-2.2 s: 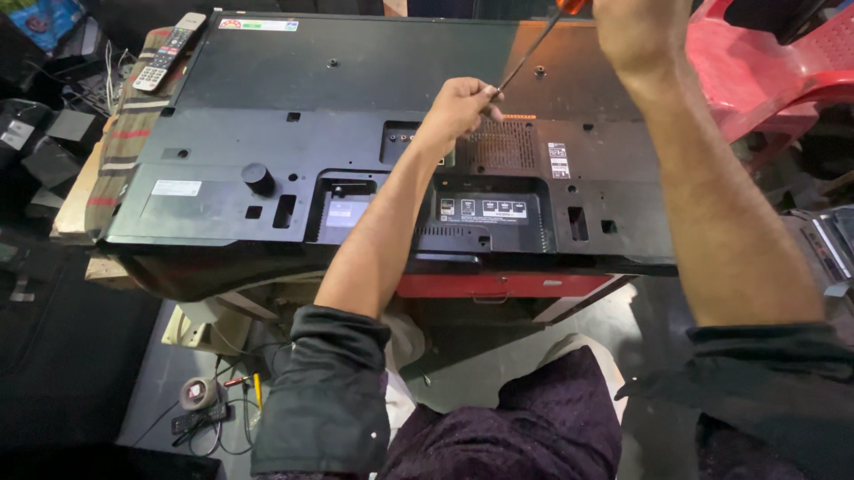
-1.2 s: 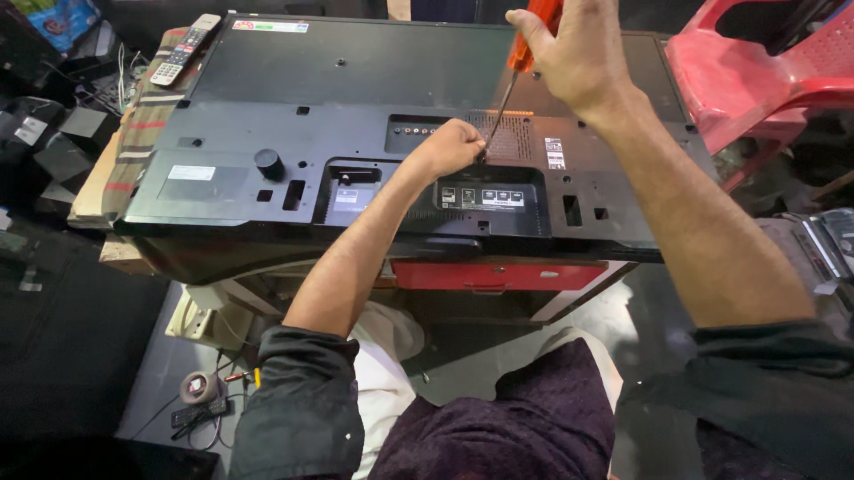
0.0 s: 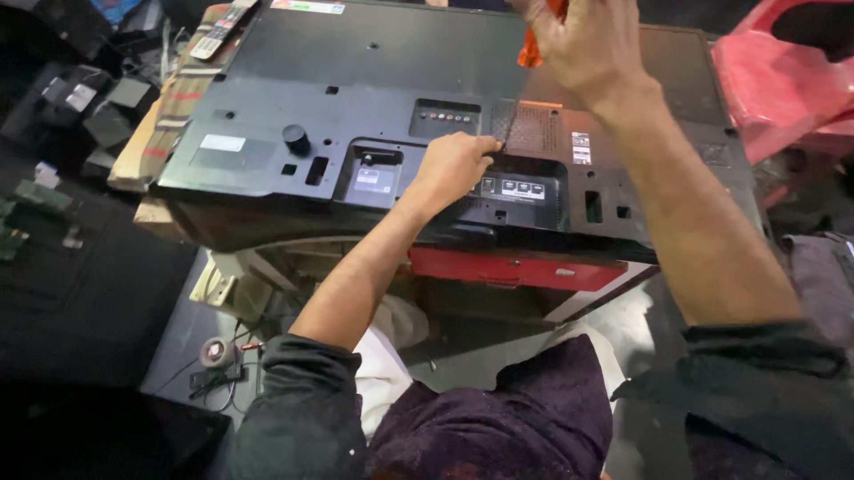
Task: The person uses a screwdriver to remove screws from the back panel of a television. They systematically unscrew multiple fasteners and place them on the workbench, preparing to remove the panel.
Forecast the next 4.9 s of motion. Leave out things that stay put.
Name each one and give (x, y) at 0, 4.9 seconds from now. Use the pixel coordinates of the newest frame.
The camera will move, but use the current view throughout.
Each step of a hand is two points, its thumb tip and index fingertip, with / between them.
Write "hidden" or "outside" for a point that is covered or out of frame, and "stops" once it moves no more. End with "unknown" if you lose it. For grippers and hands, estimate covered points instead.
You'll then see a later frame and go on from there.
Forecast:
left hand: (490, 160)/(497, 146) (337, 117)/(339, 96)

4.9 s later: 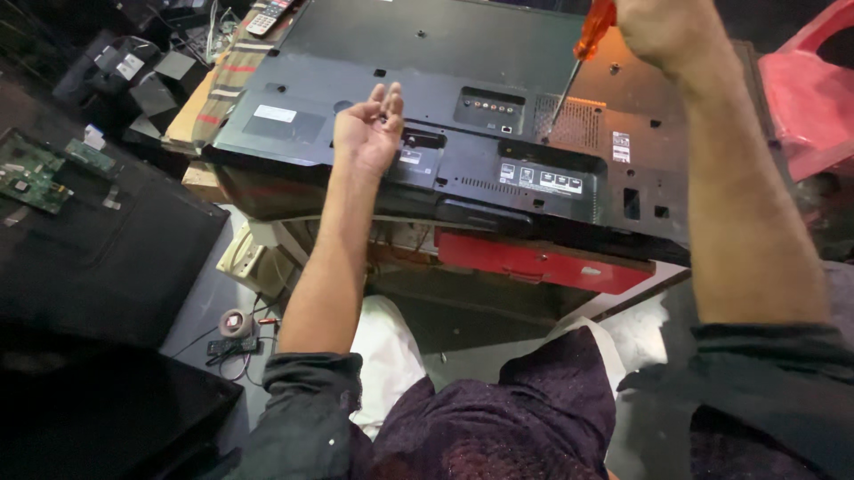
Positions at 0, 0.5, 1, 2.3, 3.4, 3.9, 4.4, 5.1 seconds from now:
orange-handled screwdriver: hidden hidden hidden (595, 55) (597, 52) (595, 57) outside (463, 4)
left hand: (378, 101)/(381, 80) (305, 83)/(301, 59) (290, 95)/(285, 71) (289, 72)/(301, 67) (495, 121)/(509, 108) (486, 96)/(504, 111) (481, 100)/(487, 109) (383, 100)/(393, 95)

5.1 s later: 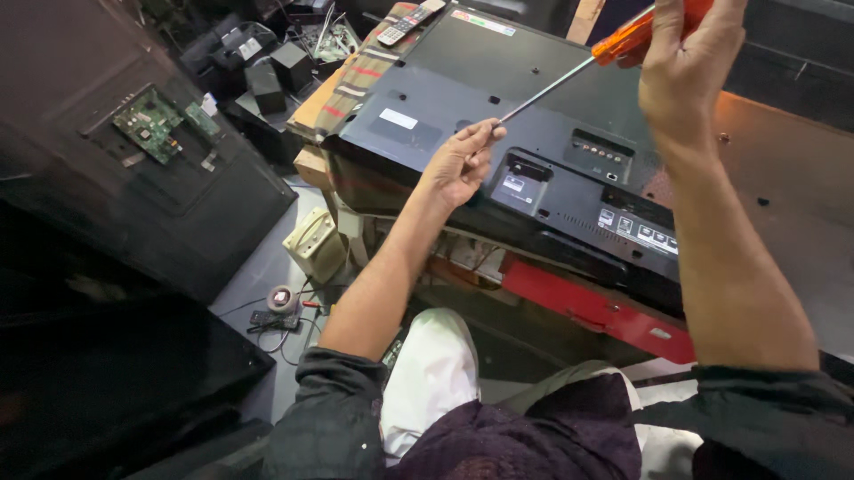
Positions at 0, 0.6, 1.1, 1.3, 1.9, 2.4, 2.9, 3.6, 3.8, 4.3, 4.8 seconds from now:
orange-handled screwdriver: (600, 55) (535, 60) (511, 77) (497, 84) (480, 85) stops
left hand: (484, 124)/(494, 121) (442, 115)/(454, 122) (435, 112)/(443, 121) (424, 117)/(436, 127) (461, 150)/(461, 147) (468, 153)/(459, 150) (470, 148)/(465, 147) stops
right hand: outside (582, 11)/outside (532, 27)/outside (508, 36)/outside (477, 40)/(489, 4) (472, 45)/(485, 13) (469, 34)/(473, 1) (469, 30)/(483, 6) (476, 39)/(482, 19) (474, 30)/(490, 17) (474, 35)/(481, 27)

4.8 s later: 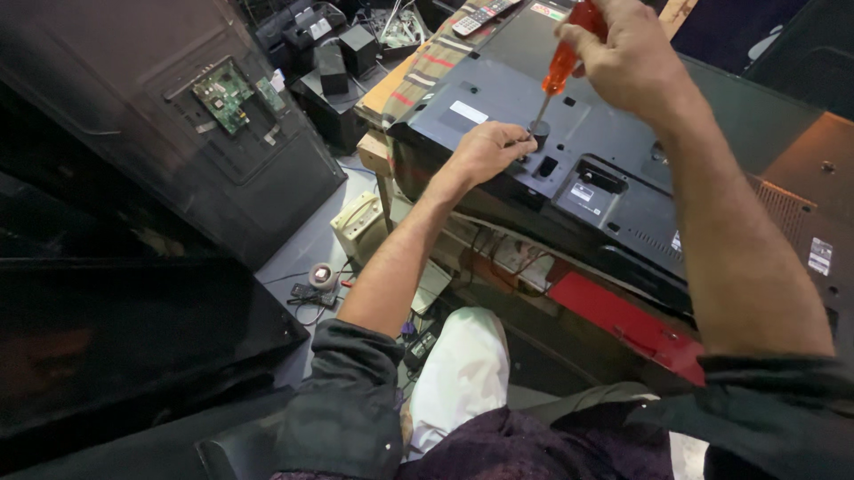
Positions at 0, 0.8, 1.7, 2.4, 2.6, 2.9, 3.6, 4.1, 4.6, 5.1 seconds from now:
left hand: (533, 147)/(529, 145) (529, 144)/(527, 143) (479, 100)/(479, 74) (448, 95)/(457, 87) (463, 107)/(465, 88) (466, 90)/(478, 89) (480, 89)/(489, 99) (496, 102)/(501, 106) (507, 108)/(510, 114) (527, 125)/(528, 128)
right hand: (560, 31)/(568, 23) (558, 14)/(571, 18) (549, 28)/(548, 25) (541, 32)/(539, 17) (540, 21)/(555, 3) (544, 25)/(561, 17) (543, 29)/(565, 22) (563, 9)/(559, 10) (554, 23)/(551, 21) (557, 26)/(571, 31)

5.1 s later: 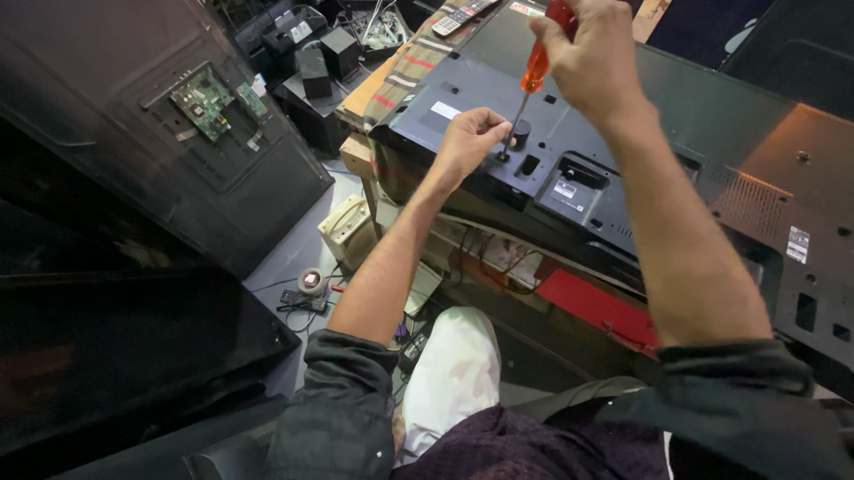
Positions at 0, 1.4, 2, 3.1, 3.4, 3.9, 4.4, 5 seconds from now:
right hand: (535, 25)/(549, 30) (540, 13)/(550, 4) (538, 14)/(544, 3) (532, 32)/(538, 22) (526, 31)/(534, 29) (527, 38)/(532, 27) (524, 38)/(522, 24) (516, 38)/(528, 29)

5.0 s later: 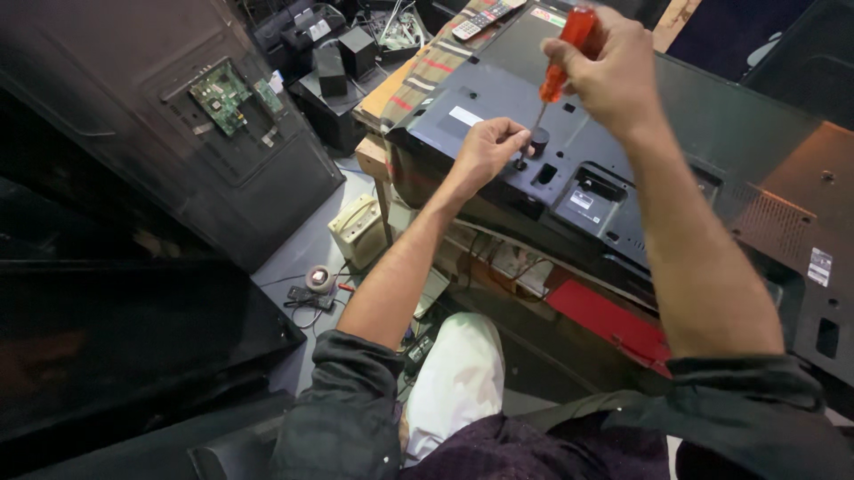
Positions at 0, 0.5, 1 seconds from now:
right hand: (538, 45)/(551, 36) (550, 35)/(569, 28) (562, 50)/(566, 57)

